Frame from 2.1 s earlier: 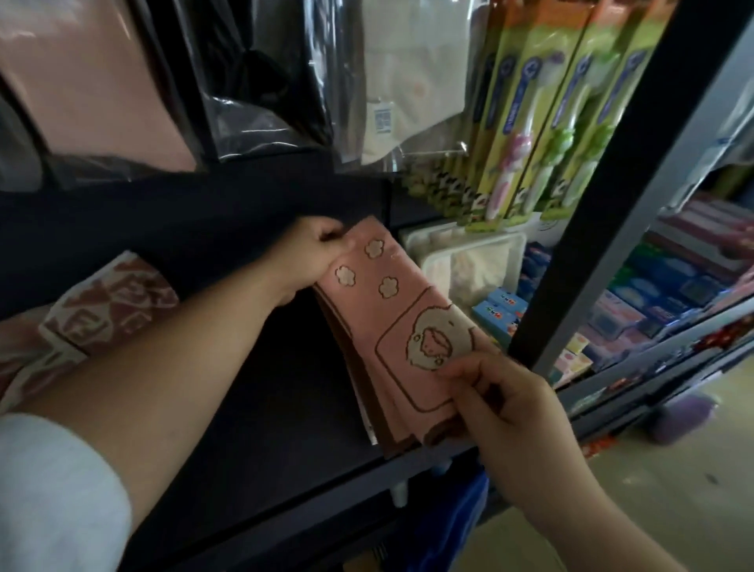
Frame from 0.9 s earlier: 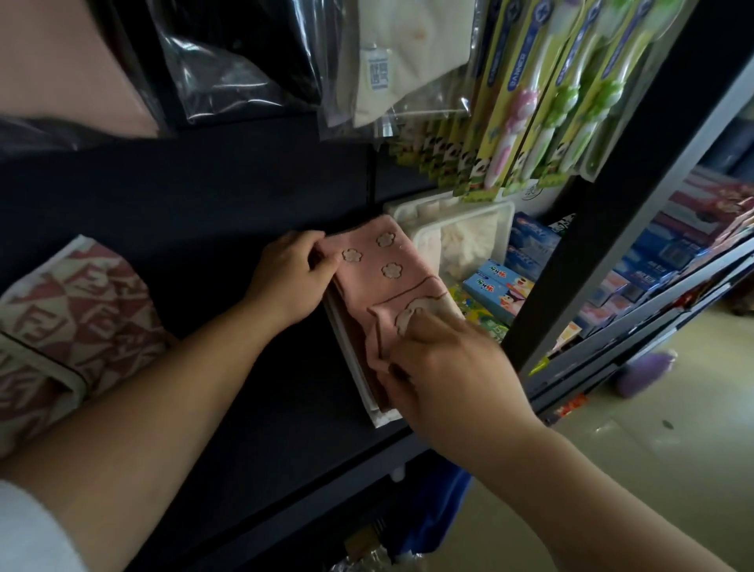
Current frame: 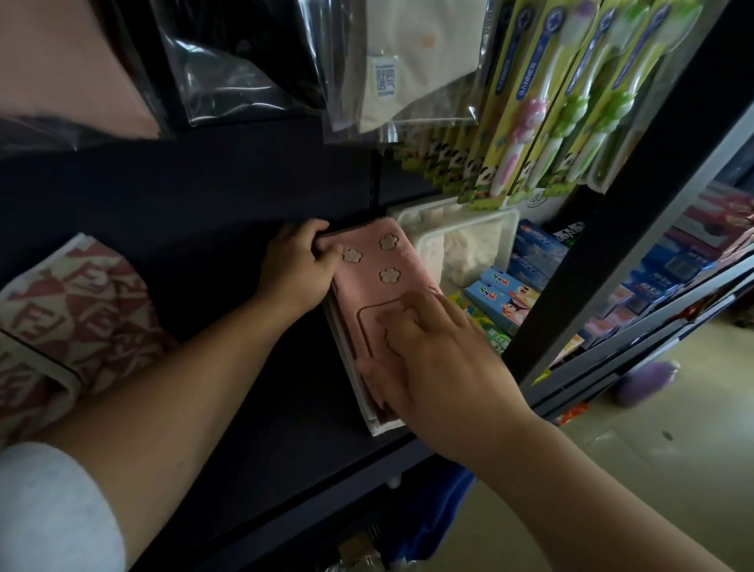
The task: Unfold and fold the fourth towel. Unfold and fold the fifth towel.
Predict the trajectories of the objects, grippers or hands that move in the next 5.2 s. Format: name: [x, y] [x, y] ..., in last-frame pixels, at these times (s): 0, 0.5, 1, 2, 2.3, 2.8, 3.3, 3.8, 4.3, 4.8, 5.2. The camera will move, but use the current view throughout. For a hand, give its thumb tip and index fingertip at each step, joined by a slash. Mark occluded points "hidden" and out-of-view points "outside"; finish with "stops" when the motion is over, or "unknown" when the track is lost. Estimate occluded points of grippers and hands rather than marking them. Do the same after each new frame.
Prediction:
pink and cream F-pattern towel: [71, 321] [71, 321] [71, 321] outside outside outside outside outside outside outside outside
left hand: [340, 244]/[328, 227] [364, 293]/[349, 253] [224, 349]/[194, 314] outside outside outside outside outside outside outside outside
right hand: [358, 357]/[381, 333] [378, 391]/[376, 310] [250, 404]/[264, 332] [176, 349]/[214, 364] [192, 399]/[229, 387] [91, 460]/[98, 429] [171, 343]/[189, 368] [197, 399]/[209, 334] [156, 407]/[153, 366] [222, 298]/[216, 276] [103, 458]/[104, 368]

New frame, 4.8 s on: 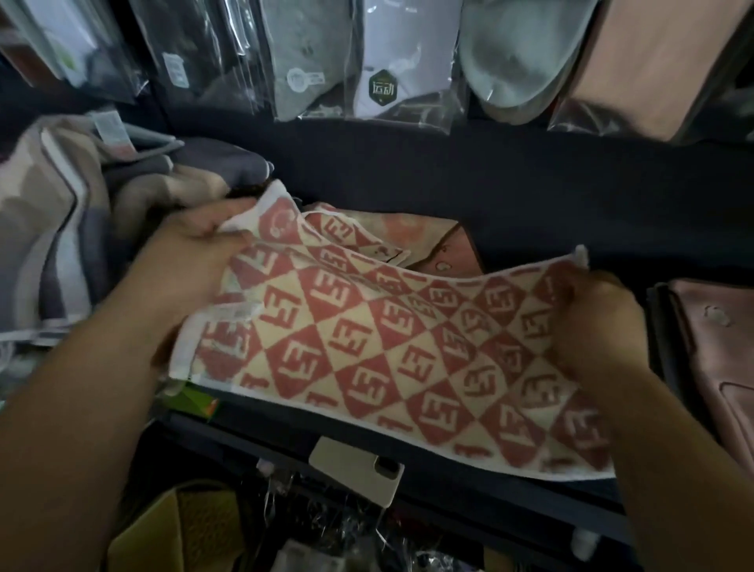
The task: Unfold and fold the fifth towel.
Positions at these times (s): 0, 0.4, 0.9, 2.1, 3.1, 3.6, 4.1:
pink and cream F-pattern towel: [395, 354] [386, 346] [451, 354] [486, 373] [474, 390] [484, 388] [491, 391]
left hand: [252, 232]/[276, 206] [268, 233]/[288, 232] [445, 210]/[458, 214] [422, 428]/[429, 438] [426, 292]/[414, 296] [452, 359]/[441, 313] [454, 375]/[435, 314]
right hand: [574, 287]/[567, 266] [445, 349]/[461, 291] [477, 338]/[473, 310] [538, 393]/[545, 366] [593, 351]/[578, 338] [584, 352]/[583, 326] [602, 411]/[587, 409]

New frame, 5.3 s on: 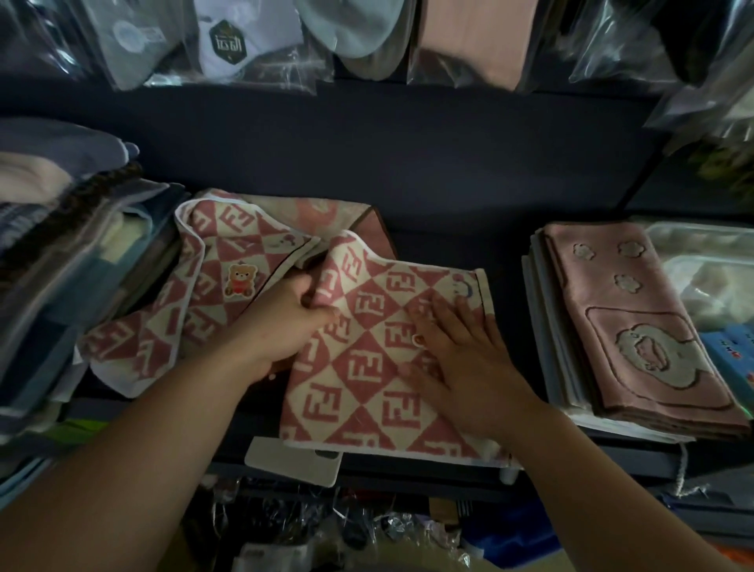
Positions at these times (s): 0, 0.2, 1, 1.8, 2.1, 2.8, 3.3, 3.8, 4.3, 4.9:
pink and cream F-pattern towel: [391, 354] [384, 353] [426, 353] [434, 349] [433, 357] [429, 366] [447, 292] [538, 290] [627, 307] [652, 311]
left hand: [342, 306]/[337, 288] [324, 305]/[329, 284] [460, 302]/[458, 284] [478, 434]/[423, 312] [469, 423]/[420, 315] [422, 428]/[375, 400] [360, 320]/[369, 303] [407, 251]/[419, 233] [550, 191]/[561, 199] [652, 213]/[632, 225]
right hand: [404, 363]/[414, 300] [404, 373]/[412, 311] [481, 314]/[461, 308] [460, 305]/[463, 275] [409, 312]/[401, 280] [414, 277]/[430, 278] [510, 186]/[528, 206] [709, 244]/[721, 207] [709, 388]/[700, 347] [667, 390]/[693, 354]

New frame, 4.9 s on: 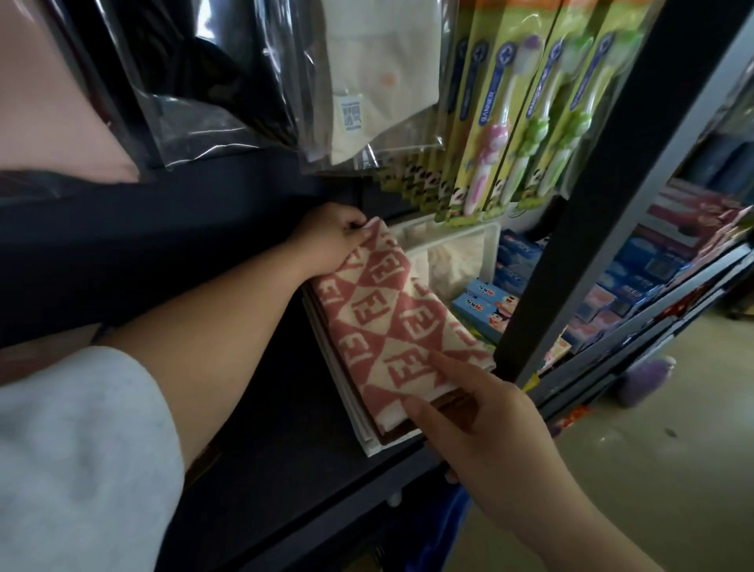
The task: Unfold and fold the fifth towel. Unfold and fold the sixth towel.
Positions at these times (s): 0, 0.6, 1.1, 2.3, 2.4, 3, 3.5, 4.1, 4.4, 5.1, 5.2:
pink and cream F-pattern towel: [389, 321] [373, 331] [363, 322] [106, 474] stops
pink and cream F-pattern towel: outside outside outside outside outside outside outside outside outside [17, 553] [28, 532]
pink Duck-lettered towel with brown trim: [47, 351] [47, 351] [47, 351] [115, 455] [114, 455] outside stops
left hand: [374, 226]/[368, 239] [385, 272]/[394, 246] [342, 272]/[344, 253] outside outside outside outside outside outside outside outside
right hand: [409, 398]/[426, 345] [356, 348]/[372, 293] [342, 356]/[357, 298] [172, 465]/[200, 399] [165, 469]/[188, 399] outside [171, 322]/[139, 336] [201, 505]/[224, 452] [195, 376]/[193, 380] [221, 348]/[237, 342] [213, 316]/[238, 312]

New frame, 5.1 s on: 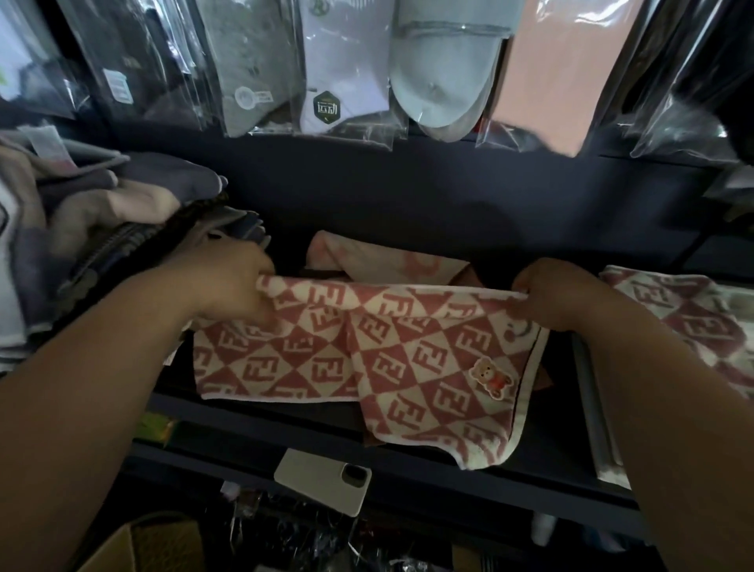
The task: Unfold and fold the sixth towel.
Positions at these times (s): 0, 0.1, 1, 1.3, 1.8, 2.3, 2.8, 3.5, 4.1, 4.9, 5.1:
pink and cream F-pattern towel: [371, 354] [376, 346] [378, 339] [359, 338] [398, 352] [359, 334] [321, 368] [430, 366] [451, 367] [417, 371] [419, 369]
left hand: [278, 324]/[261, 307] [262, 308]/[247, 307] [244, 336]/[231, 321] [247, 274]/[244, 297] [388, 368]/[400, 345] [230, 313]/[235, 319] [190, 303]/[170, 343] [485, 389]/[496, 376] [519, 386]/[513, 395] [404, 337]/[360, 285] [389, 368]/[355, 313]
right hand: [507, 308]/[516, 310] [515, 281]/[528, 288] [388, 381]/[394, 324] [389, 370]/[393, 322] [387, 307]/[387, 330] [351, 214]/[334, 228] [307, 243]/[298, 251] [451, 297]/[438, 287] [461, 301]/[458, 303] [428, 340]/[439, 300] [428, 339]/[443, 298]

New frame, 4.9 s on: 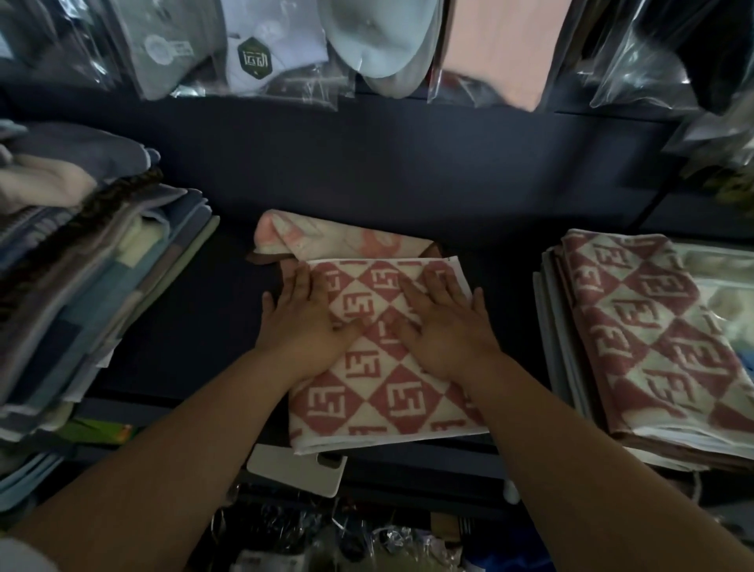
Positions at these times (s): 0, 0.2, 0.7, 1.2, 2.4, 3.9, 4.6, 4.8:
pink and cream F-pattern towel: [379, 351] [381, 350] [384, 351] [383, 350] [417, 352] [417, 352] [417, 354] [408, 341]
left hand: [367, 316]/[320, 264] [352, 350]/[314, 294] [337, 364]/[306, 346] [324, 329]/[325, 332] [457, 328]/[448, 324] [429, 445]/[379, 303] [407, 399]/[390, 385] [382, 381]/[379, 369]
right hand: [393, 317]/[404, 274] [393, 316]/[407, 273] [361, 337]/[374, 283] [384, 344]/[402, 290] [470, 319]/[447, 329] [410, 394]/[418, 322] [389, 296]/[405, 287] [401, 268]/[417, 265]

